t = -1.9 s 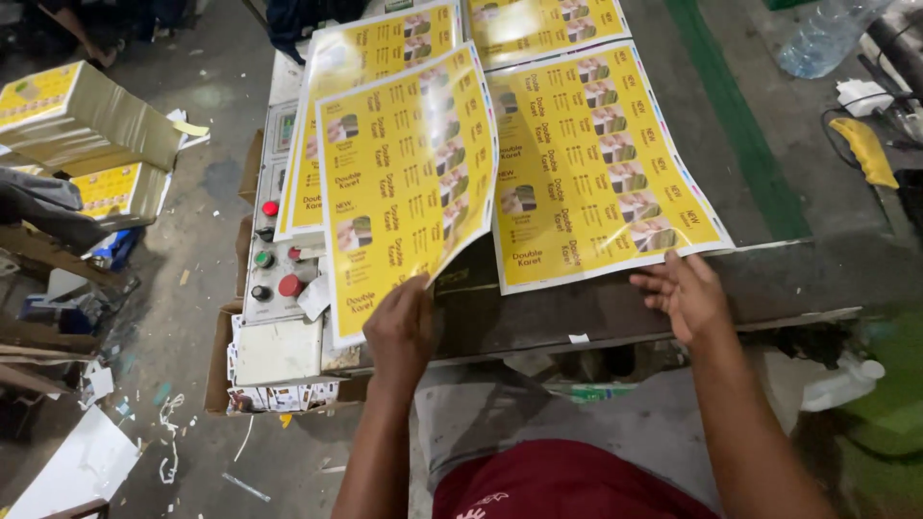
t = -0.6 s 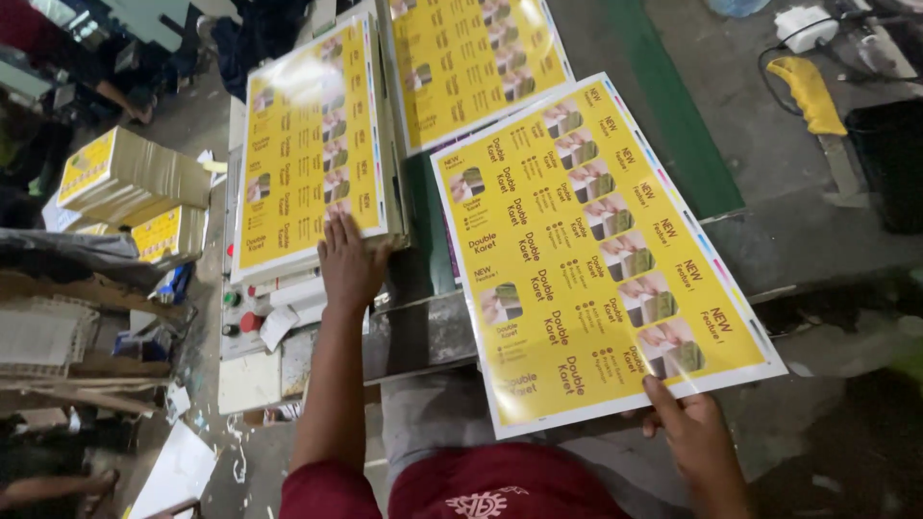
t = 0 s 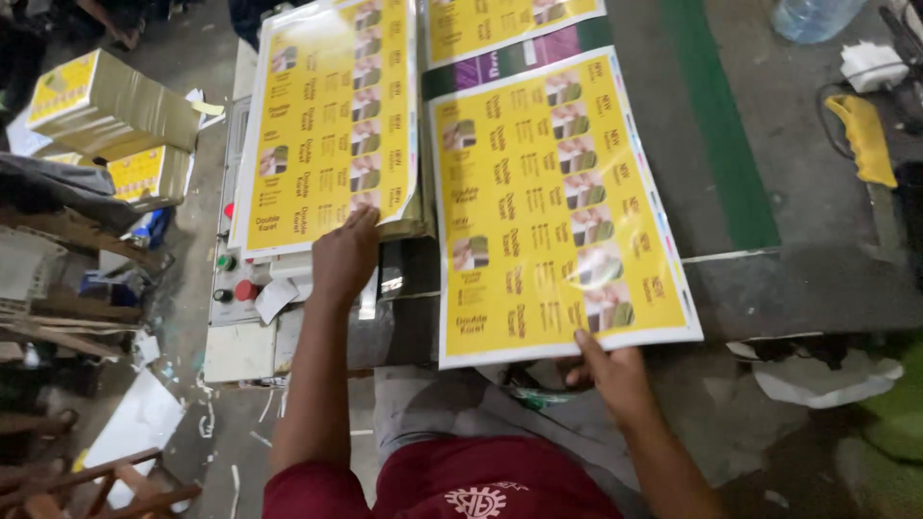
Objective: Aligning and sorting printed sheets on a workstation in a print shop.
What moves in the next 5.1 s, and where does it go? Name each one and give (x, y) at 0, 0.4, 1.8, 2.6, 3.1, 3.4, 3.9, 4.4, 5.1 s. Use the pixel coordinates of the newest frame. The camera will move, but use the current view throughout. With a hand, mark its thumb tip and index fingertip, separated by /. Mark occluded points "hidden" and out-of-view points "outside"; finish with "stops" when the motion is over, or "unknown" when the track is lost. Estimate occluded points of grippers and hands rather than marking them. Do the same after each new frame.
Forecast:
yellow printed sheet: (555, 209) (470, 127) outside outside outside outside hidden hidden hidden
yellow printed sheet: (332, 123) (296, 122) (462, 216) (243, 68) (243, 68) (243, 68) (243, 68) (243, 68) hidden
yellow printed sheet: hidden hidden (316, 120) (315, 126) (409, 206) (496, 204) (561, 192) (536, 122) (422, 34)
yellow printed sheet: hidden hidden hidden hidden (214, 119) (214, 119) (261, 134) (252, 143) (276, 261)
left hand: (376, 233)/(375, 213) (377, 225)/(382, 209) (366, 213)/(358, 198) (367, 226)/(370, 221) (470, 340)/(471, 312) (396, 238)/(392, 220) (369, 212)/(360, 193) (356, 211)/(359, 195) (485, 353)/(481, 315)
right hand: (579, 334)/(583, 318) (564, 201)/(574, 195) (667, 309)/(678, 294) (590, 298)/(587, 275) (537, 306)/(537, 284) (621, 301)/(622, 285) (670, 297)/(671, 293) (621, 218)/(625, 215) (550, 340)/(544, 320)

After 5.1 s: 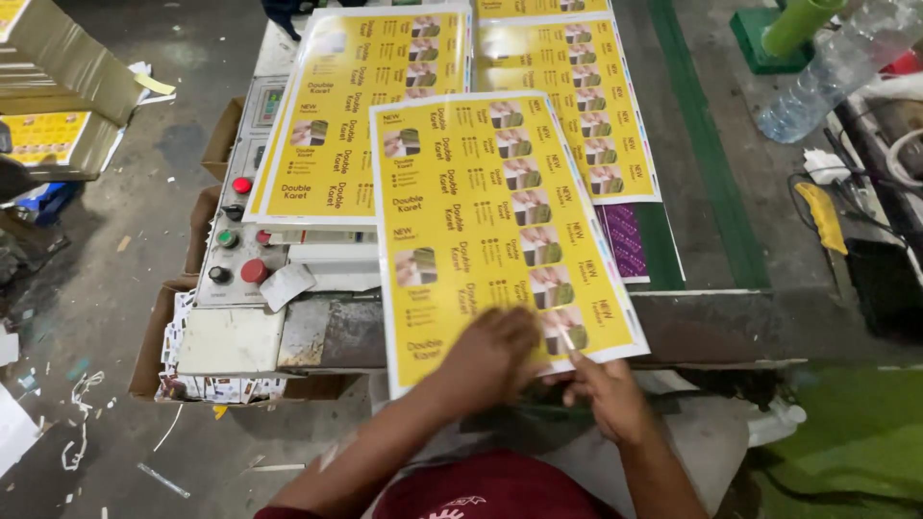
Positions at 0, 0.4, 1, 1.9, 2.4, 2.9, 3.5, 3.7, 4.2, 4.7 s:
yellow printed sheet: (498, 238) (537, 266) (577, 258) (545, 115) (526, 33) (526, 33) (526, 33) (526, 33) hidden hidden
yellow printed sheet: (358, 108) (358, 108) (359, 142) (359, 128) (488, 205) (599, 224) (553, 164) (526, 56) stops
yellow printed sheet: hidden hidden hidden hidden (345, 102) (345, 102) (359, 119) (373, 132) (488, 219) (590, 234)
left hand: (543, 362)/(534, 326) (413, 240)/(376, 199) (389, 233)/(389, 220) (383, 230)/(384, 236) (550, 357)/(551, 319) (434, 237)/(400, 197) (402, 220)/(401, 217) (419, 240)/(418, 231) (536, 333)/(534, 317) (416, 235)/(391, 198)
right hand: (578, 357)/(568, 340) (657, 366)/(652, 345) (696, 379)/(695, 366) (623, 200)/(622, 199) (560, 345)/(549, 330) (664, 354)/(660, 342) (621, 261)/(617, 257) (613, 295)/(606, 280) (593, 335)/(590, 321) (687, 362)/(680, 351)

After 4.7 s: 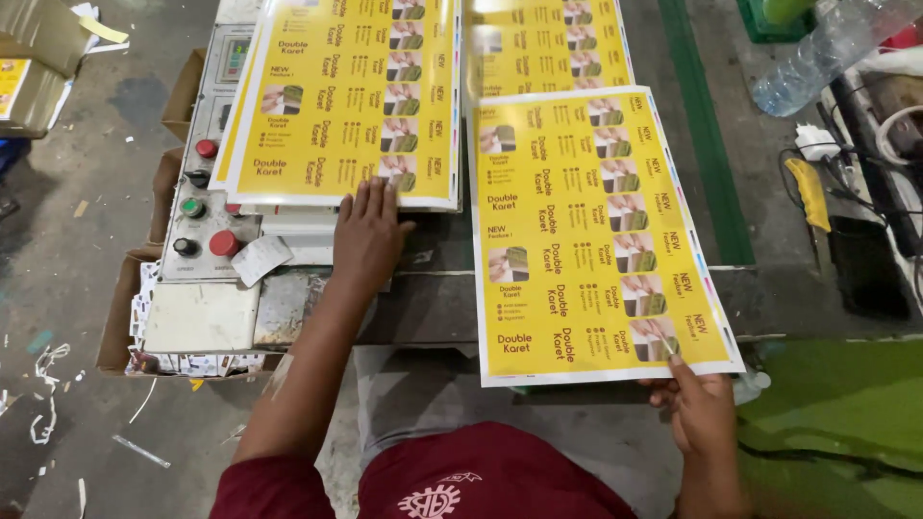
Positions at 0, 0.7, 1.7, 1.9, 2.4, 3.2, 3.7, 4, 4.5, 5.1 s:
yellow printed sheet: (591, 231) (551, 54) (551, 54) (551, 54) (551, 54) hidden hidden hidden hidden hidden
yellow printed sheet: (353, 94) (350, 116) (575, 259) (613, 261) (569, 214) (540, 55) stops
yellow printed sheet: hidden hidden (345, 88) (360, 107) (361, 135) (481, 229) (552, 243) (585, 260) (576, 218) (558, 87)
yellow printed sheet: hidden hidden hidden hidden hidden (340, 103) (340, 103) (340, 103) (340, 126) (395, 241)
left hand: (410, 220)/(385, 181) (395, 219)/(397, 216) (412, 210)/(379, 166) (397, 222)/(377, 187) (377, 226)/(378, 215) (537, 365)/(538, 337) (453, 254)/(449, 222) (405, 220)/(373, 175) (371, 200)/(368, 197) (467, 321)/(474, 306)
right hand: (677, 359)/(671, 348) (657, 303)/(655, 285) (682, 373)/(675, 359) (702, 389)/(695, 376) (654, 338)/(651, 330) (562, 351)/(550, 337) (643, 344)/(636, 337) (675, 355)/(667, 346) (657, 317)/(653, 311) (588, 347)/(585, 320)

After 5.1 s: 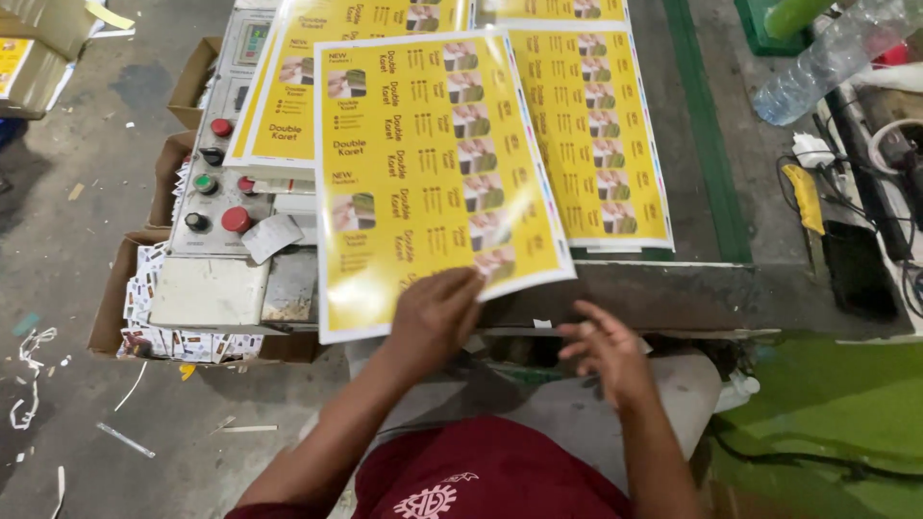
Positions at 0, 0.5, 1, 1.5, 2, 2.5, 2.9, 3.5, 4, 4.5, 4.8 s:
yellow printed sheet: (433, 180) (538, 226) (610, 238) (584, 176) (584, 5) (584, 5) (584, 5) (584, 5) (584, 5) hidden hidden
yellow printed sheet: (296, 87) (296, 87) (378, 93) (385, 100) (410, 104) (603, 169) (657, 212) (611, 166) (594, 34) stops
yellow printed sheet: hidden hidden hidden hidden hidden (369, 63) (369, 63) (374, 106) (394, 123) (503, 193) (548, 212)
left hand: (474, 296)/(480, 281) (468, 260)/(465, 243) (387, 192)/(383, 168) (386, 197)/(381, 193) (409, 246)/(417, 236) (551, 335)/(550, 295) (424, 201)/(387, 156) (391, 199)/(387, 192) (422, 242)/(423, 233) (553, 326)/(553, 293) (446, 216)/(438, 192)
right hand: (587, 326)/(583, 302) (632, 342)/(628, 327) (684, 377)/(680, 365) (645, 318)/(642, 310) (617, 298)/(617, 280) (580, 330)/(572, 316) (675, 356)/(671, 341) (639, 334)/(635, 325) (626, 282)/(630, 268) (575, 324)/(565, 311) (643, 338)/(637, 325)

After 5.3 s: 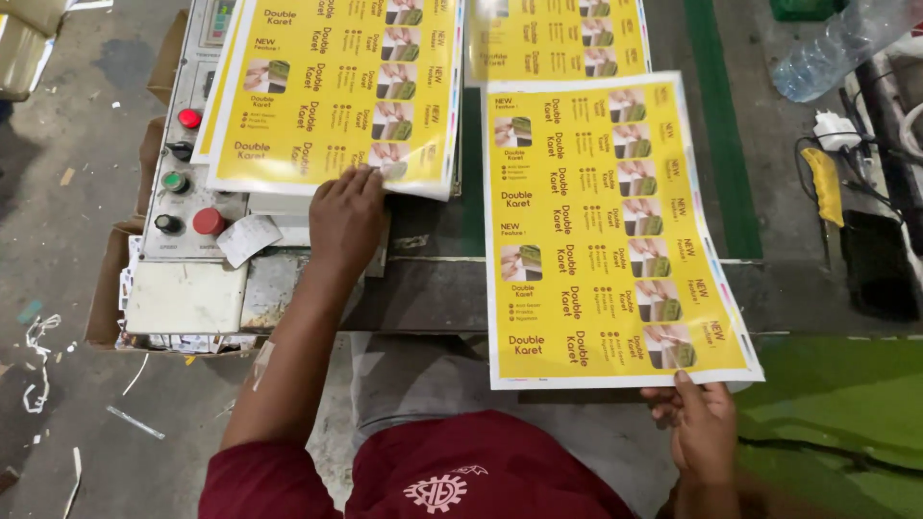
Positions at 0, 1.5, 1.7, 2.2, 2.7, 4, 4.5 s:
yellow printed sheet: (606, 231) (588, 73) (588, 73) (588, 73) (588, 73) (588, 73) hidden
yellow printed sheet: (343, 87) (506, 226) (554, 237) (575, 214) (575, 140) outside outside
yellow printed sheet: hidden (318, 84) (318, 84) (335, 107) (290, 108) (356, 153) (520, 188)
left hand: (376, 193)/(374, 174) (508, 304)/(502, 284) (422, 193)/(412, 166) (358, 204)/(354, 186) (309, 219)/(308, 203) (447, 288)/(451, 255) (410, 211)/(397, 193)
right hand: (682, 375)/(678, 365) (609, 353)/(602, 342) (666, 360)/(661, 344) (689, 346)/(685, 333) (683, 290)/(681, 285) (518, 269)/(513, 255) (627, 293)/(623, 282)

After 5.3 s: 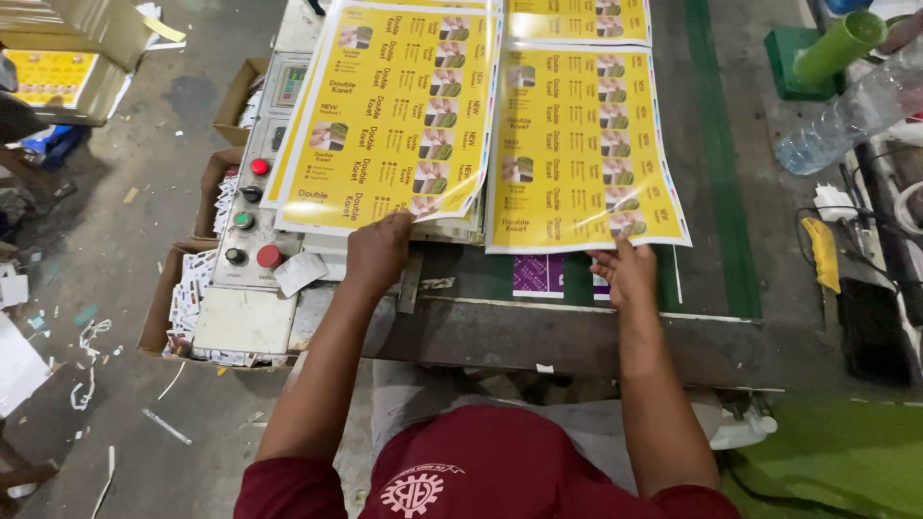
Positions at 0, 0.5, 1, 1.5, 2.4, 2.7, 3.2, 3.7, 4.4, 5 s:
yellow printed sheet: (580, 147) (589, 77) (589, 77) (589, 77) hidden hidden hidden hidden hidden hidden
yellow printed sheet: (392, 118) (501, 217) (611, 228) (586, 211) (609, 112) stops
yellow printed sheet: hidden (397, 106) (397, 106) (407, 129) (515, 229) (556, 261) (606, 255) (584, 208) (616, 189) (572, 66)
yellow printed sheet: hidden hidden hidden hidden (377, 113) (377, 113) (400, 131) (396, 130) stops
left hand: (405, 226)/(408, 223) (532, 343)/(537, 323) (449, 249)/(423, 205) (413, 234)/(413, 232) (560, 359)/(561, 341) (458, 244)/(450, 221) (406, 234)/(405, 216) (406, 226)/(401, 236) (400, 230)/(397, 234) (398, 265)/(399, 251)
right hand: (622, 238)/(626, 233) (549, 333)/(549, 319) (662, 355)/(660, 352) (641, 323)/(638, 323) (589, 352)/(584, 341) (655, 364)/(654, 358) (695, 381)/(691, 373) (660, 326)/(658, 325) (684, 308)/(685, 308) (632, 145)/(634, 145)

